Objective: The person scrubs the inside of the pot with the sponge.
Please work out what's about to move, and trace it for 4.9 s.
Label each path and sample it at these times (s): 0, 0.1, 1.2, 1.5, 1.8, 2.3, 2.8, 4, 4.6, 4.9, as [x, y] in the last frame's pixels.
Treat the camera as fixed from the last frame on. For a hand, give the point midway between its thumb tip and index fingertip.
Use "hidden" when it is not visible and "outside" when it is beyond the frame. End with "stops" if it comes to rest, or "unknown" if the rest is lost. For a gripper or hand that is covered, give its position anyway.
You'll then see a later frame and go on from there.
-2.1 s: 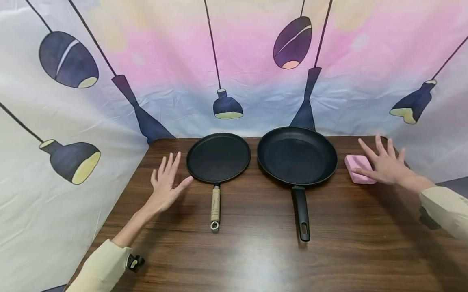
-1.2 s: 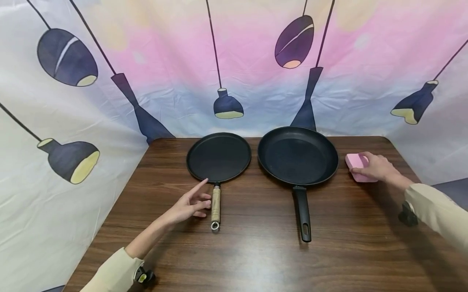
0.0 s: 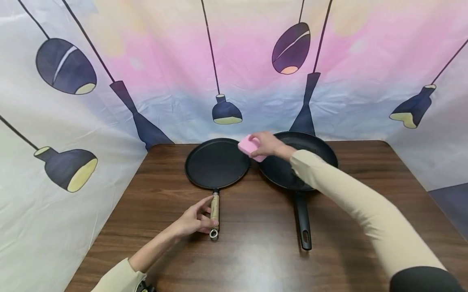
pink sponge: [252, 148] [242, 150] [229, 167] [225, 169] [214, 172] [200, 169] [198, 158] [227, 147] [229, 159] [225, 167]
right hand: [245, 147] [234, 151] [222, 170] [217, 175] [207, 177] [197, 172] [195, 164] [223, 153] [224, 165] [220, 172]

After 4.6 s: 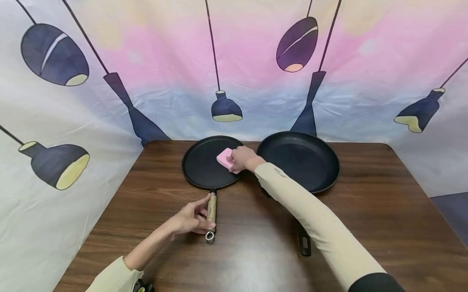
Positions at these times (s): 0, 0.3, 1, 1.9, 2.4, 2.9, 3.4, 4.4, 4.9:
pink sponge: [228, 159] [224, 167] [201, 175] [195, 155] [202, 150] [221, 143] [230, 149] [218, 170] [207, 175]
right hand: [223, 165] [219, 172] [198, 180] [192, 160] [198, 155] [214, 148] [223, 156] [212, 175] [203, 179]

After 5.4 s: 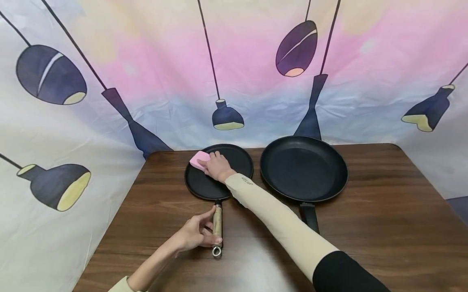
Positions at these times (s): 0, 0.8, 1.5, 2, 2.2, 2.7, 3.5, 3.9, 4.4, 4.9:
pink sponge: [201, 161] [205, 183] [205, 165] [208, 166] [210, 176] [214, 186] [211, 164] [218, 184] [212, 159] [215, 162]
right hand: [194, 165] [202, 189] [202, 169] [205, 170] [209, 180] [212, 188] [209, 167] [217, 184] [210, 161] [213, 164]

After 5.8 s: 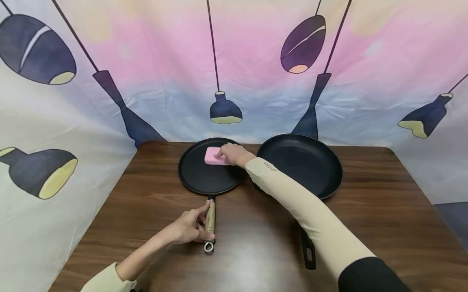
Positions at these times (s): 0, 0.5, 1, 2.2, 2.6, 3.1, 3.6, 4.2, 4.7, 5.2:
pink sponge: [216, 156] [224, 156] [228, 167] [242, 142] [292, 150] [290, 153] [304, 144] [315, 144] [325, 153] [337, 171]
left hand: [206, 219] [206, 218] [208, 215] [210, 216] [249, 200] [303, 224] [308, 226] stops
right hand: [215, 158] [220, 158] [226, 169] [238, 145] [285, 151] [286, 155] [300, 147] [312, 143] [321, 156] [324, 173]

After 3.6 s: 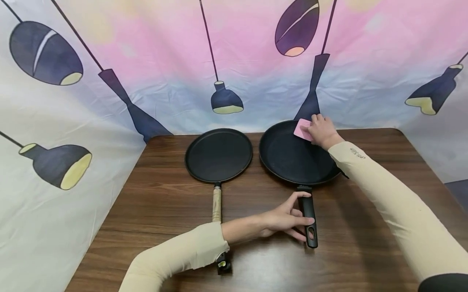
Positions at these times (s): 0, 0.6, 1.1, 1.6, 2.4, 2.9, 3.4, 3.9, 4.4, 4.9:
pink sponge: [306, 131] [317, 130] [327, 138] [339, 155] [282, 162] [289, 133] [321, 144] [324, 161] [284, 161] [282, 136]
right hand: [302, 134] [314, 129] [323, 141] [326, 158] [277, 164] [285, 134] [315, 144] [311, 157] [278, 164] [280, 140]

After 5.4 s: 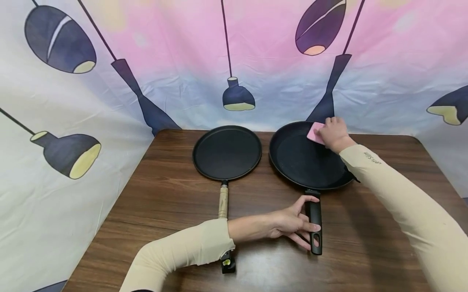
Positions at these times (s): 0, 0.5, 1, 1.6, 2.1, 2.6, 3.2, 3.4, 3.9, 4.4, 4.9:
pink sponge: [319, 134] [327, 153] [338, 178] [286, 155] [295, 144] [302, 173] [297, 144] [297, 144] [308, 174] [302, 150] [308, 152]

